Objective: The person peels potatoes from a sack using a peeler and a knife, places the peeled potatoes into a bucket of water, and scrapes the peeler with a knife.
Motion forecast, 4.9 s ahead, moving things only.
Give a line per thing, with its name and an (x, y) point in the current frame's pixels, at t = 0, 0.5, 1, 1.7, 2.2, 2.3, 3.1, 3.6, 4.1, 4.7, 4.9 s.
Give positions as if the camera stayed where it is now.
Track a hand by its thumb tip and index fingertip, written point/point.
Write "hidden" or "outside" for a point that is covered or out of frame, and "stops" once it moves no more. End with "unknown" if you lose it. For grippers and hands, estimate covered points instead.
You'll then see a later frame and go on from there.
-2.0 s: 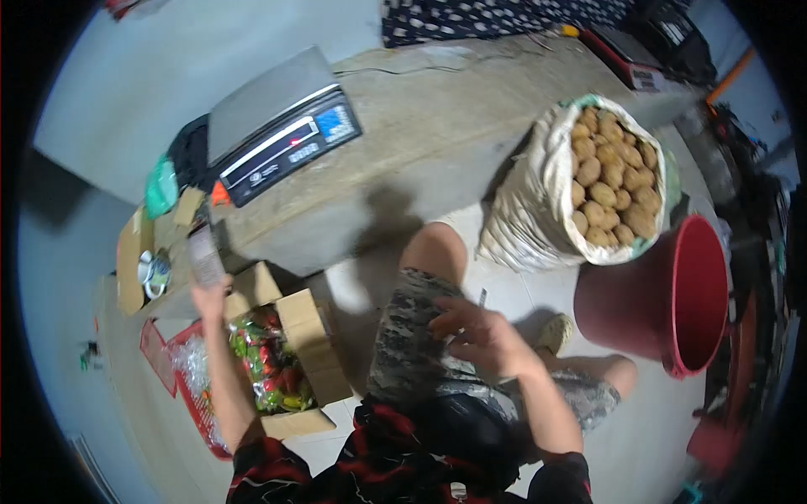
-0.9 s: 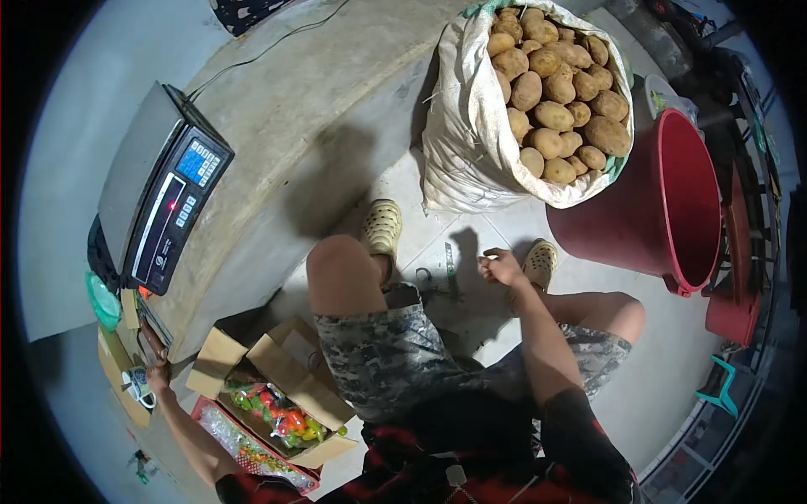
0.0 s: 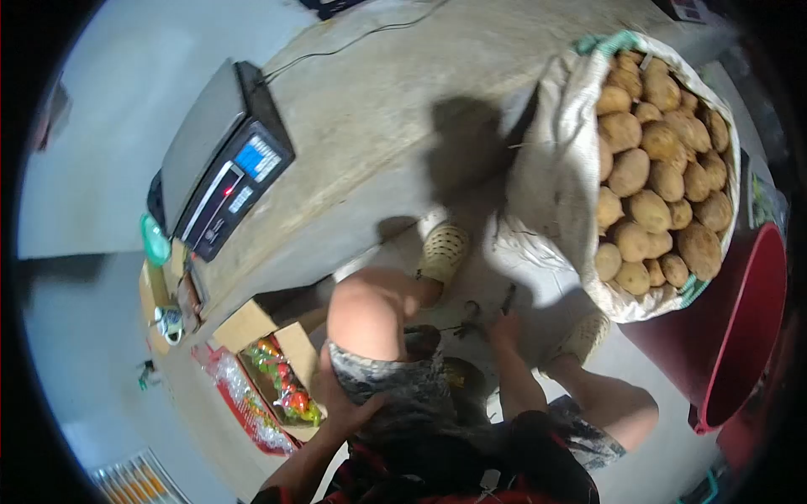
green-handled knife: (507, 304) (507, 299) (532, 321) (540, 342) (574, 374) (588, 378) (589, 350) (590, 358) (596, 367) (696, 392) (712, 396)
long orange peeler with grater holes: (191, 252) (191, 252) (182, 247) (172, 241) (302, 154) (375, 123) (387, 86) (387, 105) (384, 114) (640, 357) (657, 370)
small orange peeler: hidden hidden hidden hidden (295, 133) (379, 108) (406, 78) (404, 90) (391, 104) (437, 150) (437, 150)
left hand: (387, 396)/(328, 345) (317, 345)/(311, 334) (193, 239)/(191, 241) (178, 239)/(177, 235) (279, 175)/(283, 161) (354, 137)/(360, 139) (368, 73)/(369, 84) (370, 123)/(379, 122) (371, 133)/(384, 126) (590, 376)/(606, 358) (615, 387)/(636, 358)
right hand: (487, 326)/(499, 312) (506, 314)/(512, 300) (536, 343)/(544, 330) (538, 358)/(544, 343) (564, 387)/(572, 377) (575, 391)/(583, 383) (588, 371)/(595, 359) (588, 377)/(597, 367) (592, 385)/(602, 369) (668, 378)/(679, 360) (682, 372)/(676, 371)

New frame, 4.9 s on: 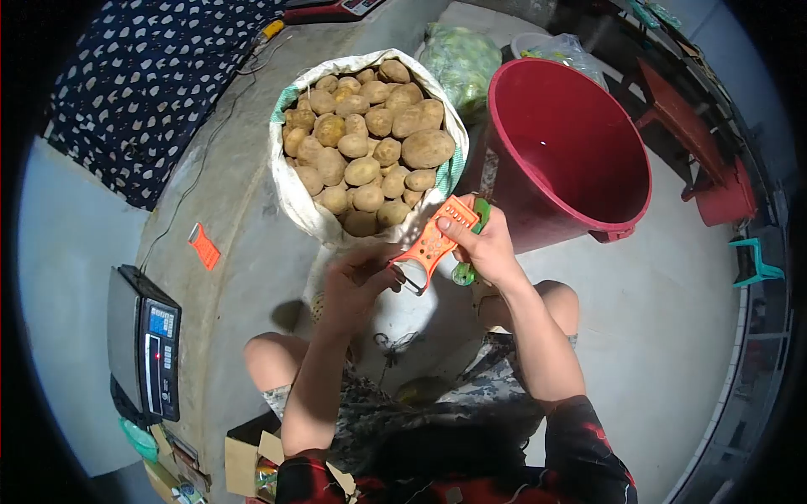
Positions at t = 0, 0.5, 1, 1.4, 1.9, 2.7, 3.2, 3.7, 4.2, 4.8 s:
green-handled knife: (483, 202) (497, 194) (501, 198) (506, 198) (505, 200) (503, 206) (521, 207) (516, 207) (533, 208) (560, 222)
long orange peeler with grater holes: (435, 241) (443, 239) (440, 238) (441, 236) (440, 238) (440, 239) (454, 239) (451, 239) (474, 233) (514, 241)
left hand: (396, 279)/(396, 250) (403, 280)/(407, 247) (401, 273)/(401, 241) (399, 270)/(405, 248) (398, 273)/(402, 262) (398, 272)/(404, 263) (420, 284)/(418, 277) (420, 283)/(415, 274) (435, 269)/(438, 261) (435, 180)/(410, 184)
right hand: (441, 221)/(445, 225) (451, 212)/(458, 214) (449, 215)/(461, 214) (453, 211)/(463, 214) (450, 217)/(460, 218) (449, 220)/(460, 219) (469, 215)/(477, 221) (463, 215)/(472, 221) (485, 220)/(499, 201) (533, 229)/(537, 233)

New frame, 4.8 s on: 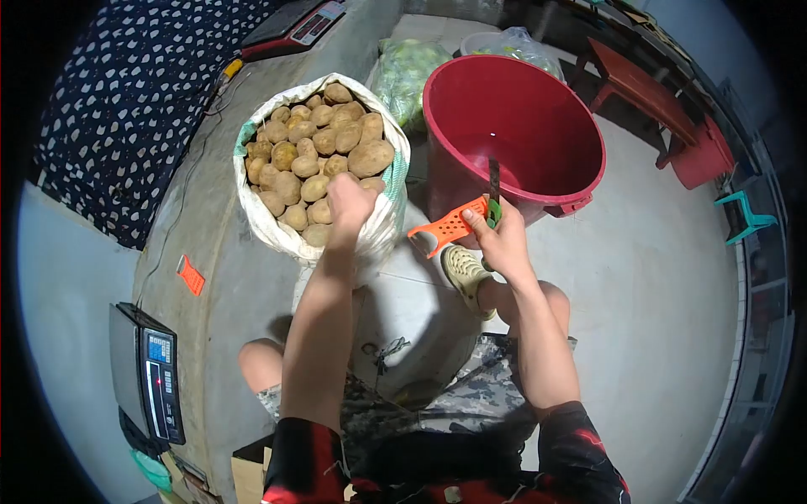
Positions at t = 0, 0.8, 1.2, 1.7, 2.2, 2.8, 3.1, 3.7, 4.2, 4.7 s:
green-handled knife: (494, 199) (471, 207) (452, 214) (448, 211) (456, 205) (412, 217) (428, 198) (421, 202) (429, 194) (411, 215)
long orange peeler with grater holes: (451, 226) (430, 242) (418, 253) (407, 252) (413, 242) (409, 259) (425, 237) (416, 245) (421, 235) (402, 260)
small oval potato: (371, 186) (394, 264) (384, 277) (375, 277) (375, 277) (385, 283) (393, 292) (386, 285) (385, 288) (382, 280)
left hand: (378, 185)/(358, 192) (396, 284)/(396, 249) (388, 295)/(387, 261) (374, 295)/(374, 259) (372, 295)/(373, 260) (390, 302)/(386, 266) (392, 312)/(389, 272) (391, 311)/(386, 273) (382, 311)/(380, 271) (380, 295)/(374, 261)
right hand: (467, 211)/(474, 214) (429, 244)/(450, 213) (416, 252)/(431, 223) (406, 255)/(417, 223) (411, 241)/(423, 212) (406, 225)/(418, 220) (427, 207)/(441, 208) (417, 213)/(432, 214) (423, 203)/(433, 202) (400, 224)/(414, 219)

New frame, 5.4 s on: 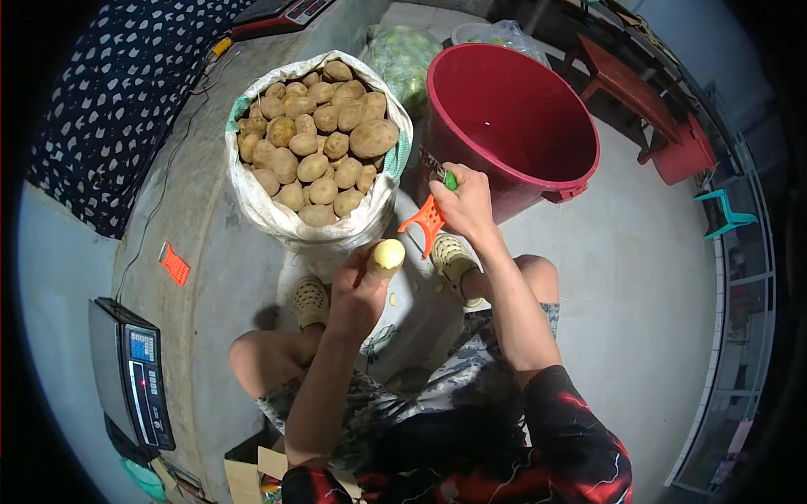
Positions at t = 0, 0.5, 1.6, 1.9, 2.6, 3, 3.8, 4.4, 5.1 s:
green-handled knife: (443, 174) (436, 181) (450, 172) (432, 187) (434, 178) (427, 186) (444, 174) (430, 180) (444, 173)
long orange peeler with grater holes: (429, 217) (419, 228) (432, 215) (419, 230) (424, 223) (419, 232) (430, 218) (419, 223) (430, 216)
small oval potato: (386, 257) (397, 257) (391, 255) (392, 259) (398, 263) (403, 268) (402, 276) (404, 277) (398, 281)
left hand: (378, 269)/(382, 239) (396, 271)/(388, 239) (380, 261)/(382, 235) (402, 277)/(390, 238) (403, 286)/(397, 249) (405, 290)/(396, 251) (403, 299)/(397, 255) (407, 297)/(405, 264) (400, 299)/(396, 258)

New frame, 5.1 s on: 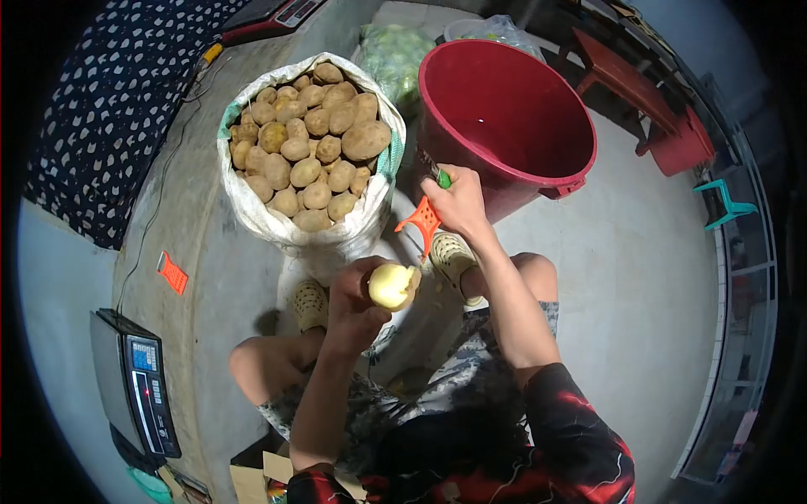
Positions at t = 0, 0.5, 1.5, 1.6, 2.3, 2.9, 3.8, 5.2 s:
green-handled knife: (438, 174) (422, 186) (416, 198) (414, 196) (419, 195) (420, 193) (431, 182) (422, 202)
long orange peeler with grater holes: (425, 218) (415, 234) (405, 249) (405, 248) (408, 246) (407, 245) (412, 233) (402, 252)
small oval potato: (392, 286) (389, 279) (382, 274) (386, 277) (384, 277) (384, 281) (378, 275) (375, 274)
left hand: (395, 305)/(391, 263) (394, 303)/(385, 260) (390, 298)/(372, 253) (389, 298)/(370, 254) (389, 301)/(375, 254) (390, 315)/(383, 258) (381, 300)/(372, 251) (380, 301)/(367, 249)
right hand: (425, 188)/(432, 190) (412, 202)/(425, 195) (407, 208)/(425, 204) (407, 206)/(421, 203) (405, 204)/(414, 196) (410, 199)/(422, 197) (412, 192)/(424, 198) (408, 208)/(424, 199)

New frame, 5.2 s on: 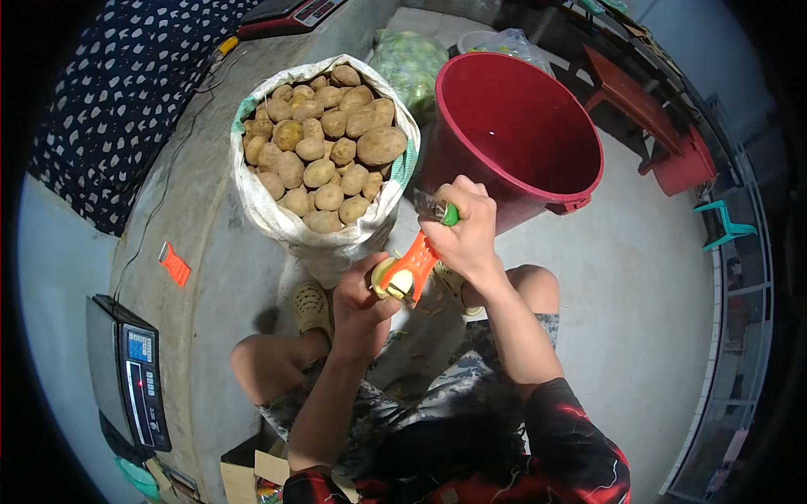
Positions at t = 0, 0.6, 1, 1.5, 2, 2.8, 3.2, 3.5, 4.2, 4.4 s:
green-handled knife: (440, 210) (454, 192) (444, 201) (431, 213) (435, 196) (446, 189) (446, 194) (424, 215) (435, 197) (425, 221)
long orange peeler with grater holes: (417, 258) (425, 234) (417, 244) (405, 258) (417, 242) (422, 237) (421, 241) (403, 263) (420, 245) (408, 269)
small oval potato: (391, 278) (386, 276) (355, 269) (380, 285) (389, 289) (369, 268) (367, 277) (379, 286) (386, 296) (385, 293)
left hand: (395, 306)/(382, 253) (382, 302)/(380, 254) (327, 260)/(370, 258) (362, 260)/(377, 271) (369, 270)/(383, 280) (346, 249)/(371, 253) (355, 255)/(370, 264) (366, 265)/(370, 277) (374, 269)/(380, 285) (378, 271)/(381, 278)
right hand: (426, 215)/(442, 208) (435, 201)/(448, 200) unknown

